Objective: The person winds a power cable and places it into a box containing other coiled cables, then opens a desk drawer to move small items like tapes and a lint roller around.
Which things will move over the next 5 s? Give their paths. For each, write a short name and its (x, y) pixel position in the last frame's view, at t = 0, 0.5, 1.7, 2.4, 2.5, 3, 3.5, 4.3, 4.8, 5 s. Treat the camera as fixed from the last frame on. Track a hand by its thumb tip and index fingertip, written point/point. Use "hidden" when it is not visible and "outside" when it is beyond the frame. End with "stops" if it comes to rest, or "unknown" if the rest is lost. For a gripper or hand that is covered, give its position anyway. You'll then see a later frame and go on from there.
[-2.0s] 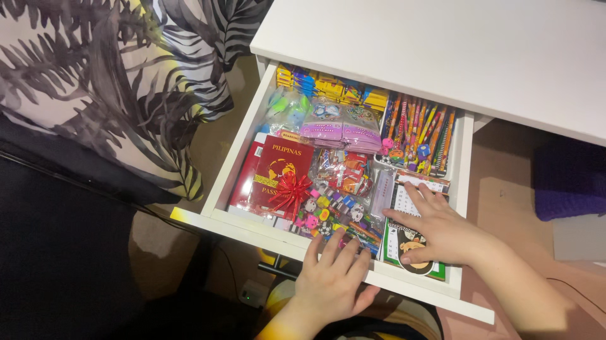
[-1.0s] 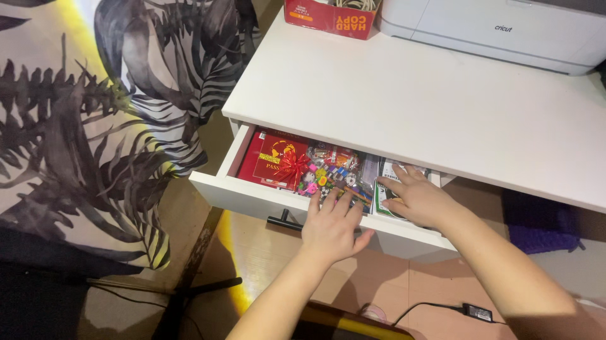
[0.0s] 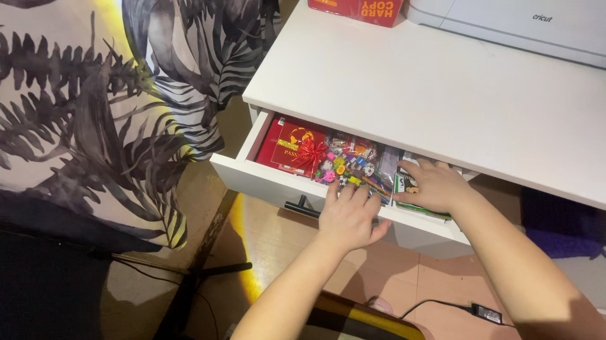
white drawer with black handle and stationery: (343, 179) (344, 180) (335, 229) (335, 225) (334, 225) (334, 226) (336, 227) (337, 228) (336, 241) (335, 246)
white printed card packet: hidden hidden (489, 243) (406, 228) (397, 225) (421, 203) (417, 239) (410, 250) (406, 238) (413, 225)
left hand: (388, 224)/(376, 202) (392, 217)/(372, 204) (370, 324)/(353, 305) (372, 325)/(356, 297) (371, 325)/(355, 297) (371, 324)/(354, 304) (372, 326)/(354, 307) (374, 327)/(357, 306) (375, 331)/(362, 286) (349, 323)/(334, 283)
right hand: (393, 203)/(401, 169) (424, 216)/(431, 205) (523, 220)/(507, 227) (417, 262)/(436, 221) (409, 268)/(418, 230) (468, 215)/(455, 192) (434, 222)/(418, 221) (376, 259)/(386, 218) (395, 251)/(395, 225) (411, 270)/(415, 241)

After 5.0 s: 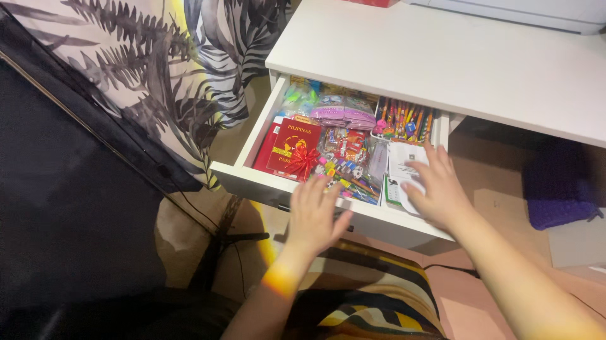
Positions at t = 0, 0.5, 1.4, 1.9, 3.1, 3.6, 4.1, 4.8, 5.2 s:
white drawer with black handle and stationery: (343, 165) (348, 152) (361, 117) stops
white drawer with craft supplies: hidden hidden (350, 144) (350, 144) (342, 186) (338, 198) (334, 202) (332, 193) (329, 195)
left hand: (353, 217)/(341, 189) (331, 185)/(319, 160) (356, 99)/(345, 78) (273, 112)/(267, 110) (262, 182)/(241, 177) (324, 228)/(314, 241) (320, 239)/(311, 244) (321, 227)/(312, 229) (320, 227)/(312, 230)
right hand: (405, 192)/(409, 171) (380, 212)/(401, 177) (403, 116)/(421, 99) (442, 136)/(479, 131) (405, 264)/(425, 262) (407, 279)/(422, 276) (405, 294)/(419, 291) (355, 235)/(353, 213) (363, 230)/(361, 212)

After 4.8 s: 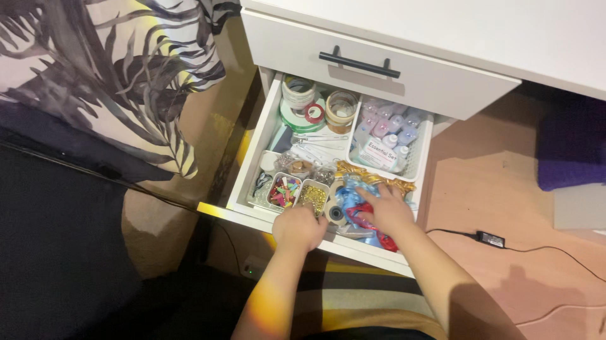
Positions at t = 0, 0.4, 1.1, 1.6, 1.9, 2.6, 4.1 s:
mint lint roller bunched with white craft tools: (308, 144) (308, 144) (308, 144) (308, 144) (308, 144) (293, 140) (290, 142)
right hand: (361, 221)/(358, 195) (369, 212)/(366, 190) (389, 229)/(384, 226) (378, 205)/(377, 199) (363, 192)/(364, 189) (324, 148)/(315, 129) (309, 153)/(305, 143)

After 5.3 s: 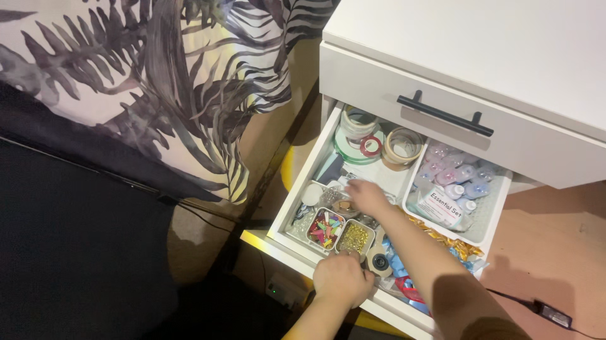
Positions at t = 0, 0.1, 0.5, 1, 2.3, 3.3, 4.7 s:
mint lint roller bunched with white craft tools: (343, 177) (345, 177) (347, 177) (347, 173) (342, 175) (342, 171) (345, 144)
right hand: (348, 191)/(349, 186) (360, 188)/(362, 177) (372, 200)/(371, 185) (354, 189)/(371, 167) (351, 198)/(359, 177) (366, 188)/(352, 169) (355, 170)/(363, 150)

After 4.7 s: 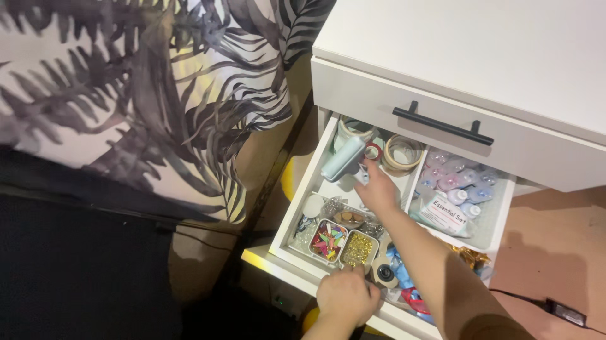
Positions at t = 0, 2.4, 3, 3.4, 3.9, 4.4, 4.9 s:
mint lint roller bunched with white craft tools: (347, 161) hidden (570, 249) (554, 233) (442, 178) (381, 185) (384, 168)
stack of beige and brown tape rolls: (402, 155) (393, 185) (391, 203) (394, 203) (392, 202) (390, 203) (388, 205)
left hand: (372, 289)/(360, 284) (393, 213)/(392, 207) (396, 202)/(385, 194) (390, 203)/(381, 202) (382, 188)/(375, 175) (362, 171)/(374, 162) (393, 193)/(382, 162)

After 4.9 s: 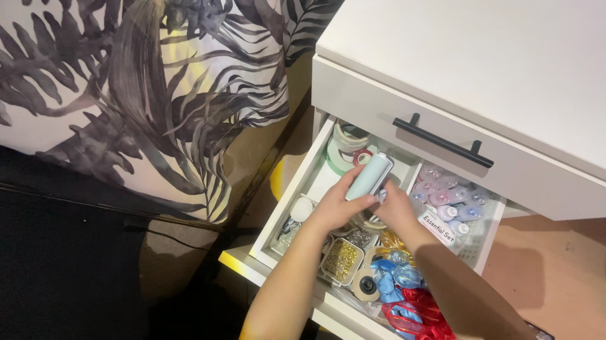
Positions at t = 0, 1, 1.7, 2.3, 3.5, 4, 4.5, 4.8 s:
mint lint roller bunched with white craft tools: (369, 178) (361, 187) (383, 197) (384, 206) (378, 202) (352, 184) (331, 167) (336, 174)
stack of beige and brown tape rolls: (371, 218) (371, 218) (372, 219) (373, 221) (366, 207) (348, 201) (336, 183) (338, 188)
left hand: (376, 207)/(368, 172) (363, 205)/(350, 187) (372, 203)/(379, 198) (366, 219)/(371, 214) (385, 230)/(357, 212) (340, 212)/(328, 188) (330, 192)/(315, 186) (337, 198)/(326, 195)
right hand: (363, 208)/(377, 192) (376, 216)/(378, 211) (382, 225)/(396, 211) (397, 227)/(390, 195) (359, 162)/(371, 183) (373, 156)/(354, 180) (372, 172)/(353, 174) (356, 169)/(344, 173)

